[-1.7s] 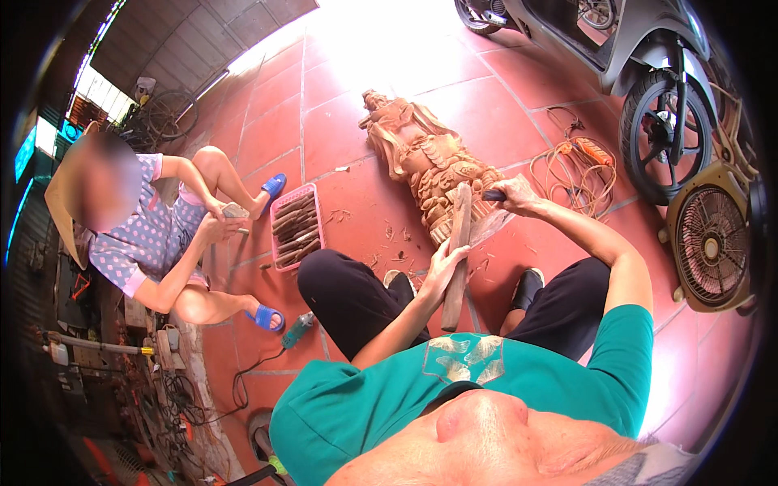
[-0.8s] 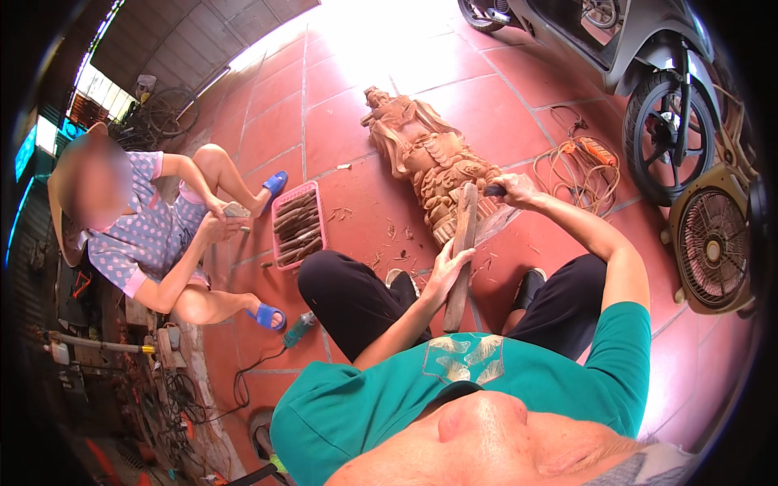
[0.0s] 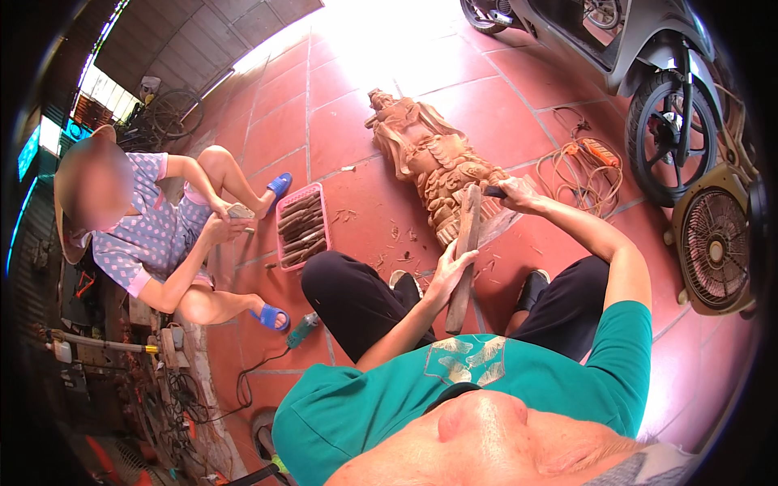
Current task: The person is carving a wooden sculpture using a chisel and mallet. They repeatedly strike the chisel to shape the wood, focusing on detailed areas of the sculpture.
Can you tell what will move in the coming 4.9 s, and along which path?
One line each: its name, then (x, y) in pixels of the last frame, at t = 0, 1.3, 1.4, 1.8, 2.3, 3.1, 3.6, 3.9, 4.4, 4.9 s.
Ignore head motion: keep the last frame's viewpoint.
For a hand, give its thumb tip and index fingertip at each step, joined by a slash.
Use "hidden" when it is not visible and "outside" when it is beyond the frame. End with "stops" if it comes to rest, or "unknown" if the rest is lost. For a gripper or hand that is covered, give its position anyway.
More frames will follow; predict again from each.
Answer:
dark-handled chisel: (496, 192) (498, 200) (499, 201) (497, 198) (516, 196) (498, 193) (521, 164) (513, 206) (503, 195) (500, 196)
right hand: (502, 200)/(497, 191) (505, 202)/(504, 200) (505, 201)/(504, 200) (506, 202)/(503, 201) (518, 207)/(518, 204) (504, 201)/(500, 197) (513, 179)/(518, 181) (507, 219)/(518, 217) (507, 205)/(503, 194) (507, 203)/(505, 197)

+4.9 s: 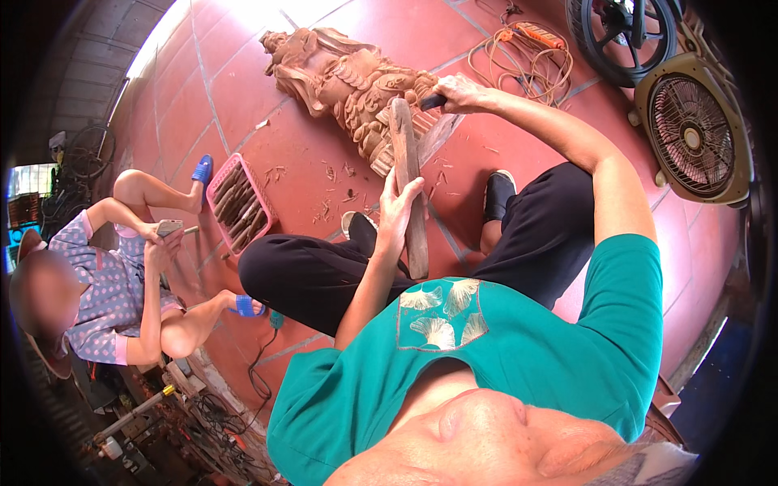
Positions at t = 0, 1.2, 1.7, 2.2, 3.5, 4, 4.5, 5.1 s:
long wooden mallet stick: (410, 186) (411, 185) (410, 184) (409, 186) (410, 185) (379, 132) (393, 87) (389, 88)
dark-handled chisel: (434, 101) (451, 69) (446, 70) (441, 72) stops
left hand: (421, 178)/(413, 165) (423, 178)/(413, 165) (424, 180)/(414, 167) (423, 180)/(413, 169) (426, 181)/(413, 166) (402, 143)/(366, 90) (422, 82)/(415, 36) (417, 79)/(409, 38)
right hand: (444, 107)/(439, 101) (439, 68)/(439, 72) (435, 62)/(440, 51) (431, 67)/(433, 53) (432, 72)/(434, 56) (431, 75)/(434, 68) (424, 76)/(429, 67) (429, 68)/(435, 69)

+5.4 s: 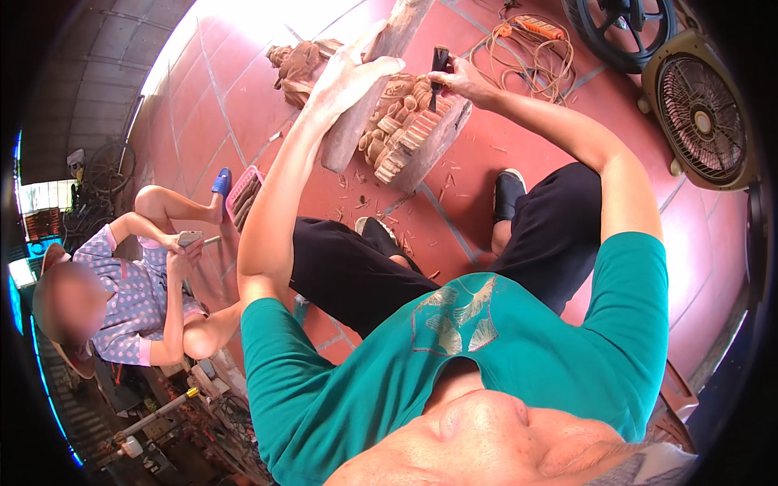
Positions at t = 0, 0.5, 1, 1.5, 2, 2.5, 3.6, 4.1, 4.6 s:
long wooden mallet stick: (371, 80) (393, 100) (382, 92) (376, 97) (358, 105) (370, 134) (376, 153) (381, 153) (364, 128)
dark-handled chisel: (438, 75) (437, 87) (445, 76) (430, 81) (411, 91) (400, 95) (433, 75) (429, 82) (424, 82)
left hand: (402, 64)/(383, 26) (418, 97)/(415, 51) (405, 84)/(392, 39) (398, 92)/(384, 42) (380, 94)/(343, 43) (393, 143)/(345, 110) (390, 156)/(354, 128) (398, 156)/(360, 126) (386, 130)/(348, 79)
right hand: (427, 74)/(432, 70) (427, 78)/(431, 72) (435, 74)/(439, 70) (421, 87)/(421, 61) (413, 106)/(412, 85) (406, 109)/(409, 94) (423, 86)/(425, 77) (423, 93)/(425, 83) (422, 93)/(421, 82)

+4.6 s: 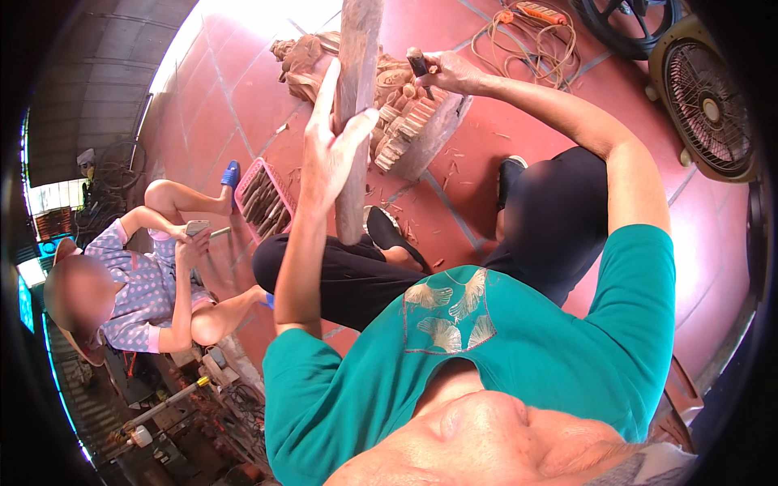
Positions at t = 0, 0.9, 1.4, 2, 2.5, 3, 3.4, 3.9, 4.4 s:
long wooden mallet stick: (354, 115) (360, 100) (362, 97) (375, 97) (384, 100) (376, 97) (380, 96) (391, 103) (390, 103)
dark-handled chisel: (421, 69) (430, 65) (434, 65) (433, 68) (434, 69) (443, 66) (441, 70) stops
left hand: (375, 116)/(338, 70) (388, 89)/(372, 48) (388, 84)/(368, 40) (399, 96)/(384, 46) (406, 92)/(393, 42) (399, 92)/(383, 44) (403, 95)/(387, 43) (409, 102)/(402, 51) (409, 102)/(405, 55)
right hand: (420, 81)/(418, 70) (430, 71)/(431, 65) (428, 71)/(429, 65) (427, 75)/(431, 67) (427, 74)/(428, 67) (434, 64)/(438, 67) (436, 73)/(438, 64) stops

